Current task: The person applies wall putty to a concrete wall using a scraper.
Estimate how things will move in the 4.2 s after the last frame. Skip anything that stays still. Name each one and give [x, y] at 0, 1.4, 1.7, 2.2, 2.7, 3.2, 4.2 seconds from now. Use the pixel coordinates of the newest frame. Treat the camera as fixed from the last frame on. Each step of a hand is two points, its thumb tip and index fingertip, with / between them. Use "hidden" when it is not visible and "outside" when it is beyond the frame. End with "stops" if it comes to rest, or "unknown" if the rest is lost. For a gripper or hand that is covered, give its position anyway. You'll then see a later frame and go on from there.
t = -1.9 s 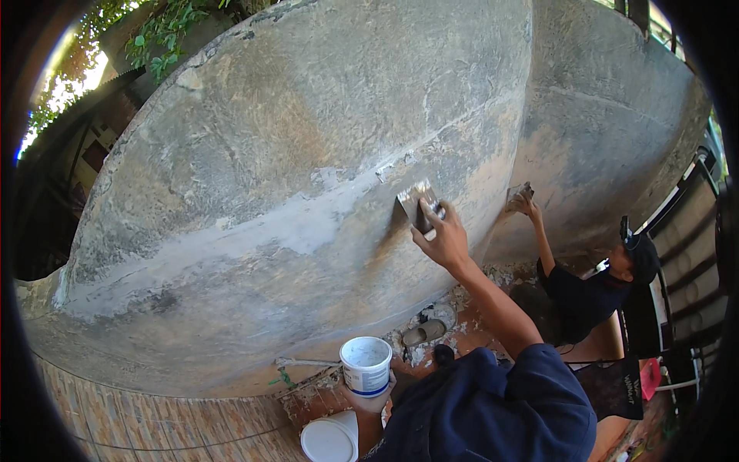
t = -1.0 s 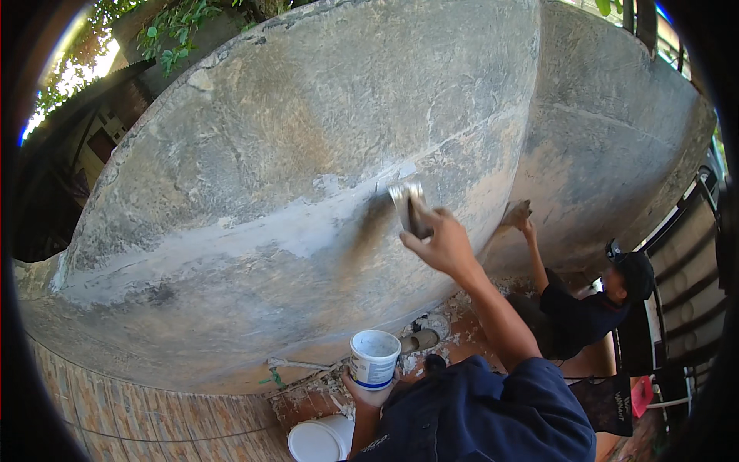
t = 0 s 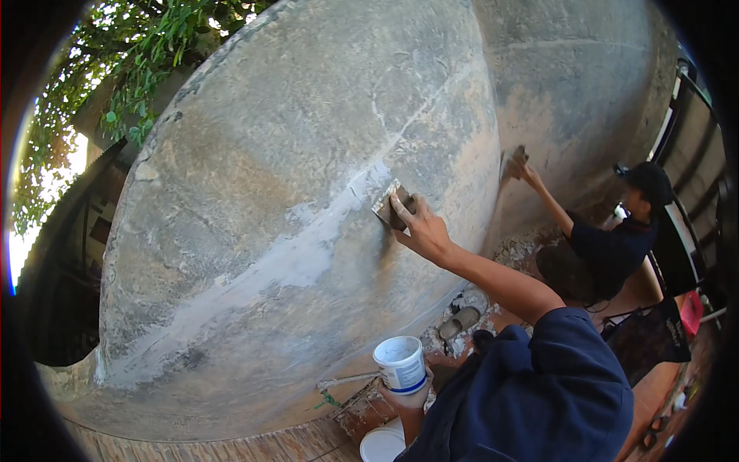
metal putty scraper: [394, 206] [423, 241] [394, 191] [437, 240] [416, 215] [395, 193] [422, 253]
small white putty tub with blue label: [401, 365] [417, 365] [414, 367] [422, 351] [431, 353] [415, 359] [430, 345]
left hand: [417, 368]/[385, 368] [391, 382]/[413, 358] [388, 382]/[409, 359] [394, 368]/[414, 347] [403, 366]/[422, 347] [392, 375]/[408, 353] [401, 361]/[423, 340]
right hand: [396, 232]/[391, 194] [423, 261]/[414, 232] [397, 225]/[390, 187] [438, 255]/[426, 226] [416, 241]/[411, 205] [398, 226]/[392, 187] [427, 266]/[414, 231]

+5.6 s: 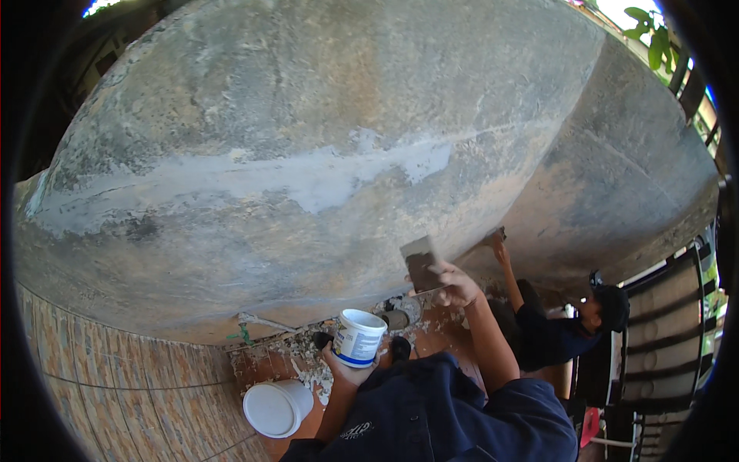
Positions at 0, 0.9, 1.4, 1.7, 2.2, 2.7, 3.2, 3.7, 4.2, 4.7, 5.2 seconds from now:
metal putty scraper: [421, 263] [422, 184] [411, 254] [423, 168] [419, 234] [416, 247] [434, 267] [392, 327] [391, 331] [447, 292] [430, 201]
small white putty tub with blue label: [359, 338] [341, 342] [344, 328] [359, 337] [348, 325] [360, 327] [352, 314] [360, 329] [367, 329] [362, 327] [352, 337]
left hand: [330, 339]/[357, 329] [314, 347]/[339, 336] [314, 330]/[343, 322] [334, 338]/[363, 333] [318, 325]/[347, 318] [338, 324]/[358, 322] [320, 326]/[345, 307] [321, 316]/[351, 289] [332, 314]/[358, 293] [352, 339]/[347, 312] [328, 340]/[341, 331]
right hand: [442, 275]/[422, 259] [409, 206]/[422, 175] [408, 269]/[408, 241] [410, 197]/[423, 163] [409, 256]/[429, 225] [416, 256]/[430, 228] [477, 264]/[434, 267] [415, 352]/[397, 322] [419, 355]/[415, 336] [490, 273]/[451, 302] [413, 229]/[434, 194]

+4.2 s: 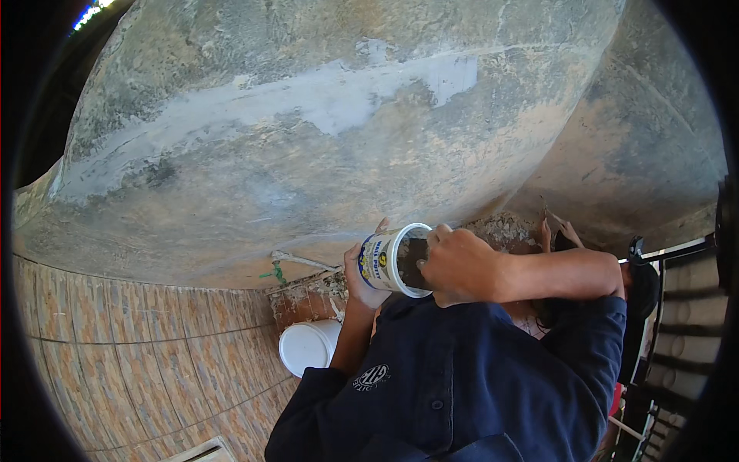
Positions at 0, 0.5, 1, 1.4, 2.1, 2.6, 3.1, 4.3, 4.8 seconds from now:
metal putty scraper: [416, 261] [473, 215] [457, 122] [458, 122] [454, 142] [472, 98] [456, 107] [433, 148] [435, 161]
small white putty tub with blue label: [394, 261] [389, 259] [382, 271] [380, 268] [398, 267] [386, 274] [375, 263] [376, 259] [376, 268]
left hand: [357, 243]/[386, 222] [377, 271]/[376, 244] [357, 275]/[373, 266] [345, 269]/[378, 263] [364, 267]/[389, 259] [354, 275]/[385, 266] [344, 269]/[377, 261] [350, 260]/[380, 255] [351, 271]/[378, 264]
right hand: [445, 290]/[442, 268] [520, 194]/[480, 229] [441, 152]/[461, 114] [445, 143]/[458, 114] [443, 162]/[452, 132] [455, 124]/[471, 86] [432, 133]/[455, 100] [433, 178]/[439, 150] [429, 187]/[434, 159]

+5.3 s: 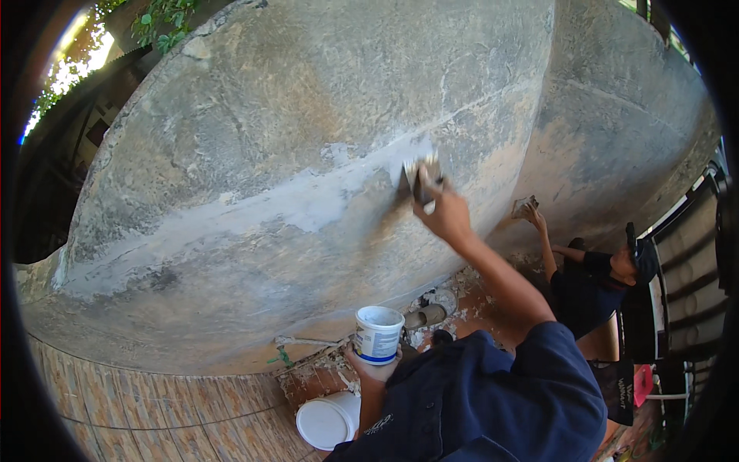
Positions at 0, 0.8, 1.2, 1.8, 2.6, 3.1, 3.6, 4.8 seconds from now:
metal putty scraper: [423, 179] [386, 207] [396, 232] [416, 250] [432, 261] [512, 188] [442, 144] [440, 218]
small white putty tub with blue label: [378, 335] [378, 341] [384, 331] [377, 339] [382, 338] [385, 330] [397, 337] [388, 334]
left hand: [348, 344]/[376, 330] [350, 350]/[377, 337] [356, 337]/[385, 326] [352, 347]/[378, 334] [358, 344]/[383, 334] [357, 336]/[386, 326] [377, 340]/[393, 331] [364, 337]/[386, 331]
right hand: [415, 208]/[419, 169] [383, 231]/[382, 198] [402, 259]/[401, 221] [415, 262]/[419, 243] [422, 254]/[420, 248] [547, 206]/[499, 169] [437, 169]/[444, 136] [442, 247]/[444, 218]

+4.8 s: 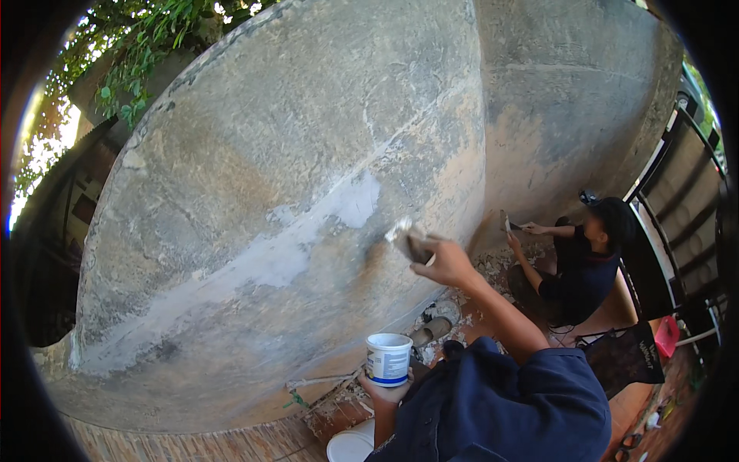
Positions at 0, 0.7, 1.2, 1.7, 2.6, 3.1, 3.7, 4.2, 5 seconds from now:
metal putty scraper: [409, 240] [460, 213] [439, 239] [463, 299] [298, 360] [302, 363] [308, 375] [350, 367] [311, 367]
small white putty tub with blue label: [388, 359] [391, 368] [394, 370] [395, 408] outside outside outside outside outside
left hand: [365, 366]/[386, 356] [411, 380]/[384, 366] [365, 379]/[387, 364] [371, 421]/[384, 403] outside/[327, 461] outside outside outside outside
right hand: [417, 268]/[413, 239] [496, 212]/[453, 202] [451, 245]/[440, 253] [461, 303]/[461, 306] [304, 355]/[302, 358] [307, 356]/[304, 359] [311, 369]/[311, 373] [358, 365]/[353, 368] [317, 364]/[320, 368]

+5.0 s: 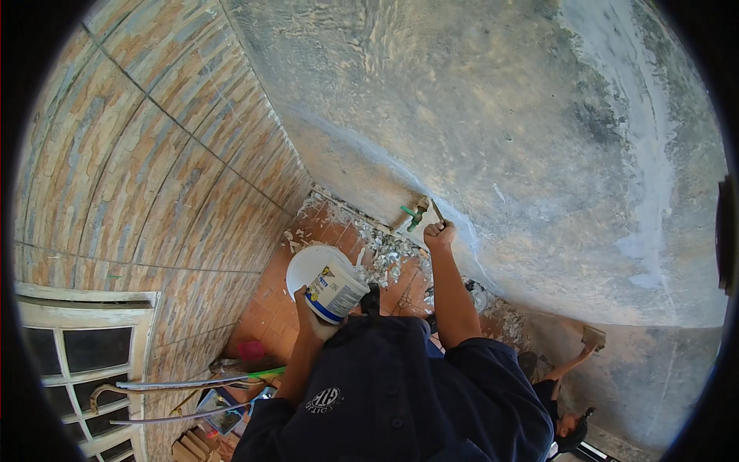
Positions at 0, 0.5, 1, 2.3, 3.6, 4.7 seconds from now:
metal putty scraper: [438, 213] [424, 213] [424, 249] [456, 230] [576, 391] [619, 349]
small white putty tub with blue label: [335, 293] [330, 294] [325, 293] [352, 281] [557, 371] [557, 325]
left hand: [303, 286]/[328, 280] [300, 285]/[326, 281] [296, 289]/[323, 286] [360, 304]/[335, 267] [562, 343]/[570, 359] [559, 287]/[574, 307]
right hand: [443, 218]/[443, 224] [432, 215]/[429, 221] [408, 234]/[412, 238] [460, 246]/[444, 245] [567, 408]/[575, 395] [618, 358]/[617, 346]

